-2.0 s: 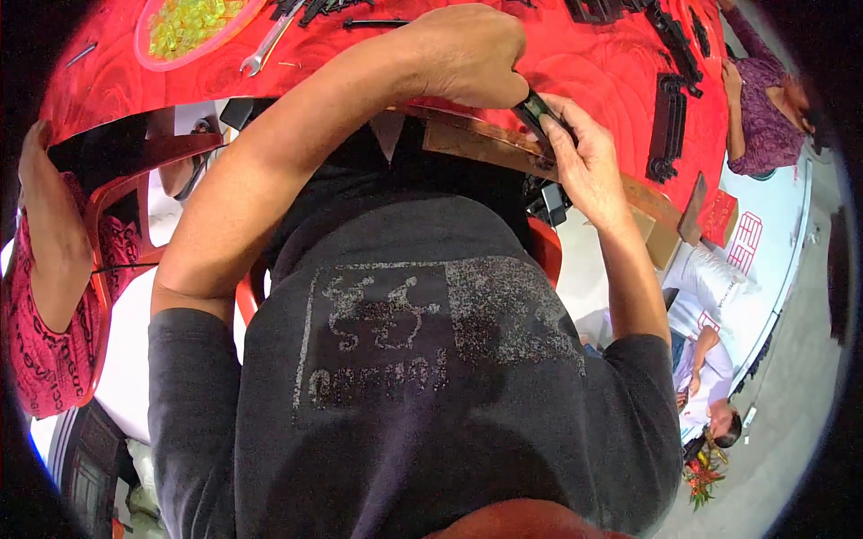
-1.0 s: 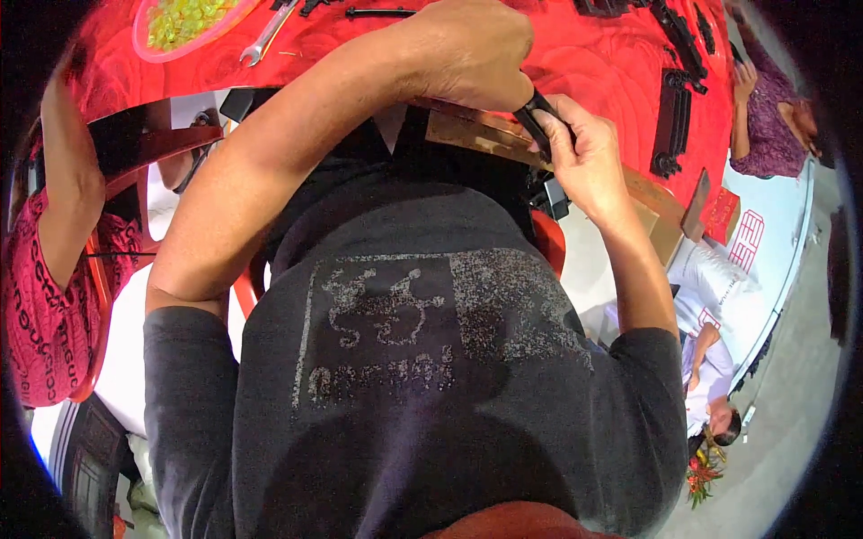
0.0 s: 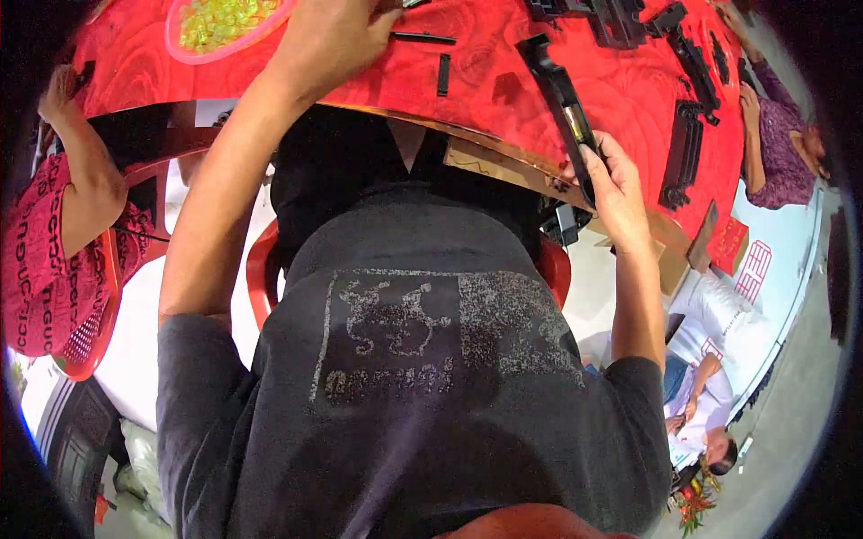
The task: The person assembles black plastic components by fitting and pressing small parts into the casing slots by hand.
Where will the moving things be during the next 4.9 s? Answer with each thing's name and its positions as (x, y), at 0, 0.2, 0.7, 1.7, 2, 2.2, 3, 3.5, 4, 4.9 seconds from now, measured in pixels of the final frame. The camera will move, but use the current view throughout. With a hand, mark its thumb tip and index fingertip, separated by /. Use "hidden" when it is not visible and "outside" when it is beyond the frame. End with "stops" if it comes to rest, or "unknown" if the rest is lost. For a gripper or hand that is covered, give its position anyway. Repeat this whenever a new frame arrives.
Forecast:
long black plastic casing: (573, 119) (570, 117) (553, 111) (541, 118) (544, 115) (546, 116) (554, 127) (549, 123) (550, 126) (549, 136)
left hand: (411, 8)/(402, 7) (398, 17)/(390, 17) (448, 79)/(431, 62) (504, 74)/(508, 74) (507, 67)/(508, 63) (523, 77)/(523, 74) (531, 93)/(529, 81) (533, 90)/(526, 83) (534, 91)/(533, 86) (561, 114)/(543, 83)
right hand: (578, 150)/(568, 145) (576, 145)/(564, 140) (562, 132)/(546, 130) (558, 141)/(543, 127) (560, 142)/(554, 113) (561, 141)/(560, 106) (562, 136)/(566, 104) (558, 134)/(564, 107) (558, 134)/(563, 113) (555, 130)/(556, 112)

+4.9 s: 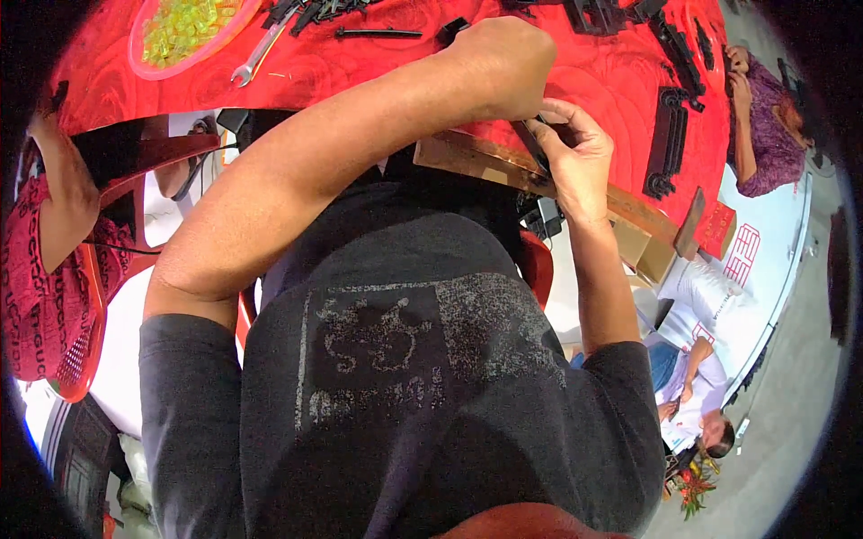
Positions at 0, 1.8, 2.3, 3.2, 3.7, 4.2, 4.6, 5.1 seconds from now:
long black plastic casing: (526, 128) (521, 110) (519, 103) (510, 100) (496, 98) (523, 94) (511, 102) (506, 105)
left hand: (538, 105)/(518, 73) (488, 137)/(509, 107) (493, 143)/(504, 114) (505, 127)/(485, 102) (483, 111)/(463, 105) (491, 118)/(481, 103) (501, 144)/(512, 104) (496, 147)/(510, 104)
right hand: (533, 122)/(533, 102) (528, 123)/(524, 111) (526, 123)/(524, 112) (524, 123)/(522, 114) (493, 138)/(497, 122) (542, 96)/(518, 92) (547, 92)/(528, 93) (549, 95)/(528, 95)

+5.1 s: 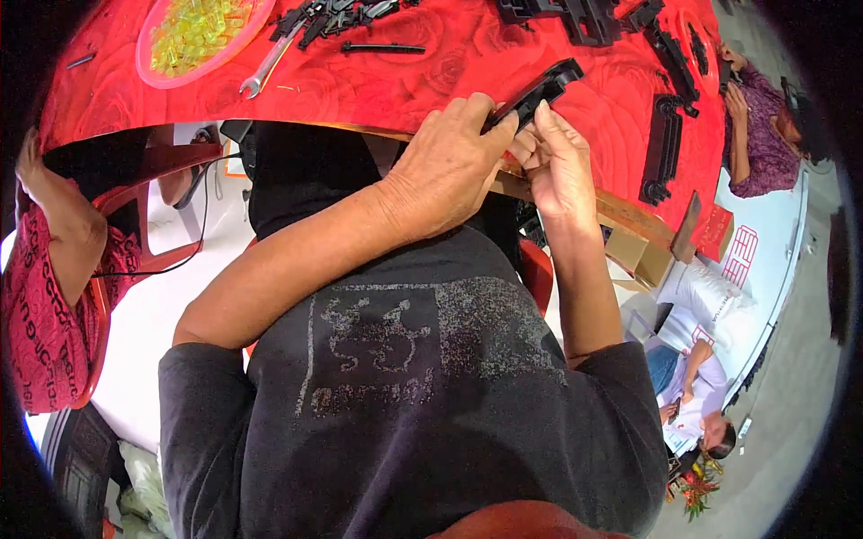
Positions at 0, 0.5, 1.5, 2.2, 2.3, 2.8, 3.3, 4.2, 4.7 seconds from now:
long black plastic casing: (504, 117) (500, 128) (505, 118) (506, 115) (508, 120) (519, 122) (517, 127) (530, 128) (535, 128)
left hand: (496, 159)/(509, 116) (487, 140)/(492, 96) (501, 130)/(476, 115) (498, 126)/(472, 115) (497, 133)/(472, 121) (507, 136)/(492, 127) (503, 145)/(492, 131) (518, 146)/(493, 128) (531, 136)/(503, 125)
right hand: (546, 106)/(525, 107) (543, 104)/(522, 103) (544, 115)/(537, 124) (561, 97)/(525, 92) (580, 90)/(532, 76) (592, 90)/(548, 65) (592, 90)/(545, 71) (607, 99)/(557, 73) (617, 105)/(566, 76)

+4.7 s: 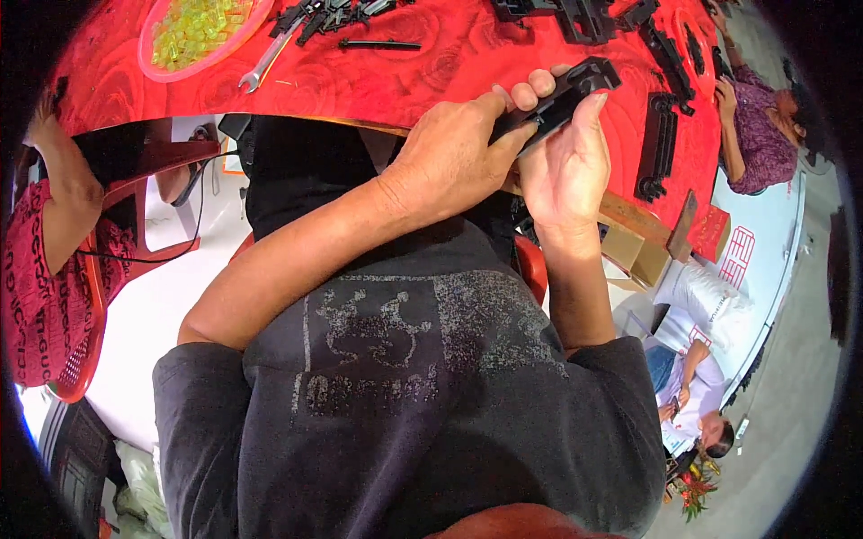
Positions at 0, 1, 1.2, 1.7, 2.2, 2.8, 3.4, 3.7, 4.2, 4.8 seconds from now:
long black plastic casing: (529, 121) (527, 121) (530, 119) (524, 120) (517, 116) (522, 126) (527, 144) (530, 145) (532, 152) (541, 155)
left hand: (525, 130)/(497, 120) (531, 132)/(496, 136) (527, 130)/(501, 135) (526, 137)/(503, 158) (510, 133)/(504, 150) (515, 137)/(498, 150) (506, 161)/(491, 162) (507, 165)/(492, 165) (517, 171)/(490, 166) (525, 171)/(489, 170)
right hand: (609, 99)/(560, 71) (595, 101)/(549, 78) (596, 102)/(551, 80) (582, 99)/(538, 87) (566, 94)/(519, 85) (581, 104)/(535, 85) (626, 96)/(571, 66) (632, 93)/(577, 76) (642, 103)/(575, 87) (650, 119)/(578, 96)

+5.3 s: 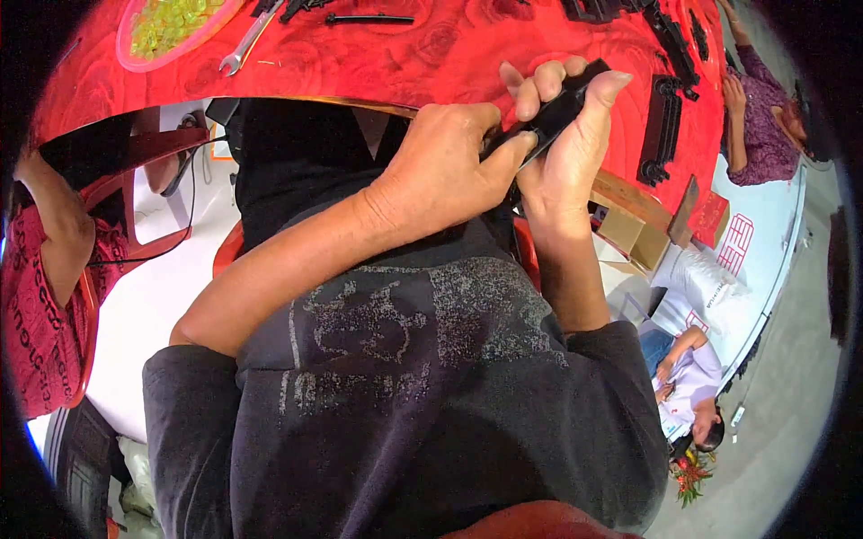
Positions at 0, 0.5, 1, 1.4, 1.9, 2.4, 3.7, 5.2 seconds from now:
long black plastic casing: (537, 129) (547, 129) (539, 114) (534, 115) (529, 121) (532, 134) (522, 142) (553, 139)
left hand: (524, 145)/(486, 147) (531, 139)/(507, 133) (525, 130)/(516, 141) (521, 133)/(513, 153) (510, 138)/(497, 139) (511, 152)/(492, 144) (498, 158)/(491, 132) (518, 165)/(507, 147)
right hand: (641, 89)/(573, 75) (658, 102)/(581, 71) (628, 76)/(561, 65) (606, 66)/(542, 73) (617, 79)/(550, 72) (635, 95)/(563, 74) (630, 97)/(555, 79) (685, 114)/(618, 71)

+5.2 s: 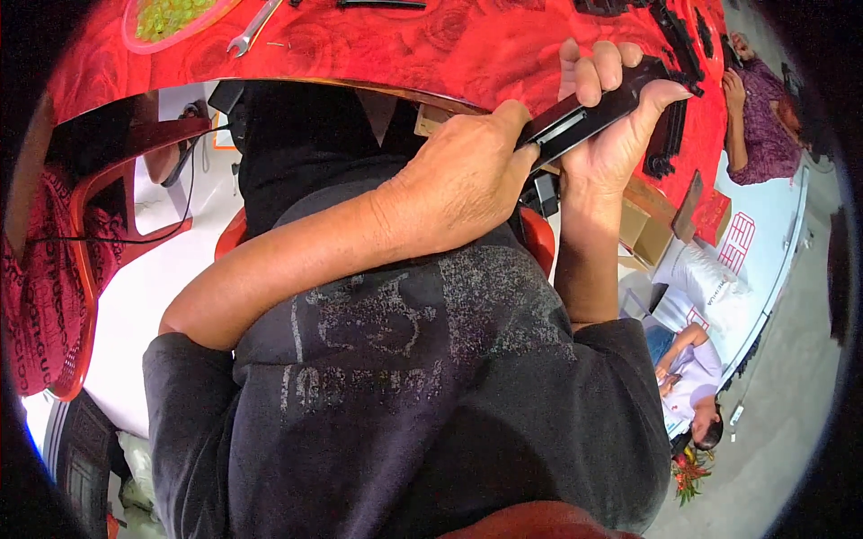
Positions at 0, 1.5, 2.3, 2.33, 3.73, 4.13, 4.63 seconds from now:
long black plastic casing: (562, 125) (557, 128) (557, 130) (557, 130) (543, 118) (513, 82) (506, 56)
left hand: (528, 151)/(517, 133) (528, 155)/(517, 138) (528, 158)/(521, 142) (527, 159)/(520, 142) (535, 148)/(508, 121) (506, 133)/(481, 94) (479, 77)/(450, 21)
right hand: (693, 104)/(626, 61) (679, 95)/(615, 61) (682, 94)/(616, 61) (681, 94)/(614, 61) (650, 84)/(599, 55) (607, 41)/(549, 15) (506, 85)/(549, 53)

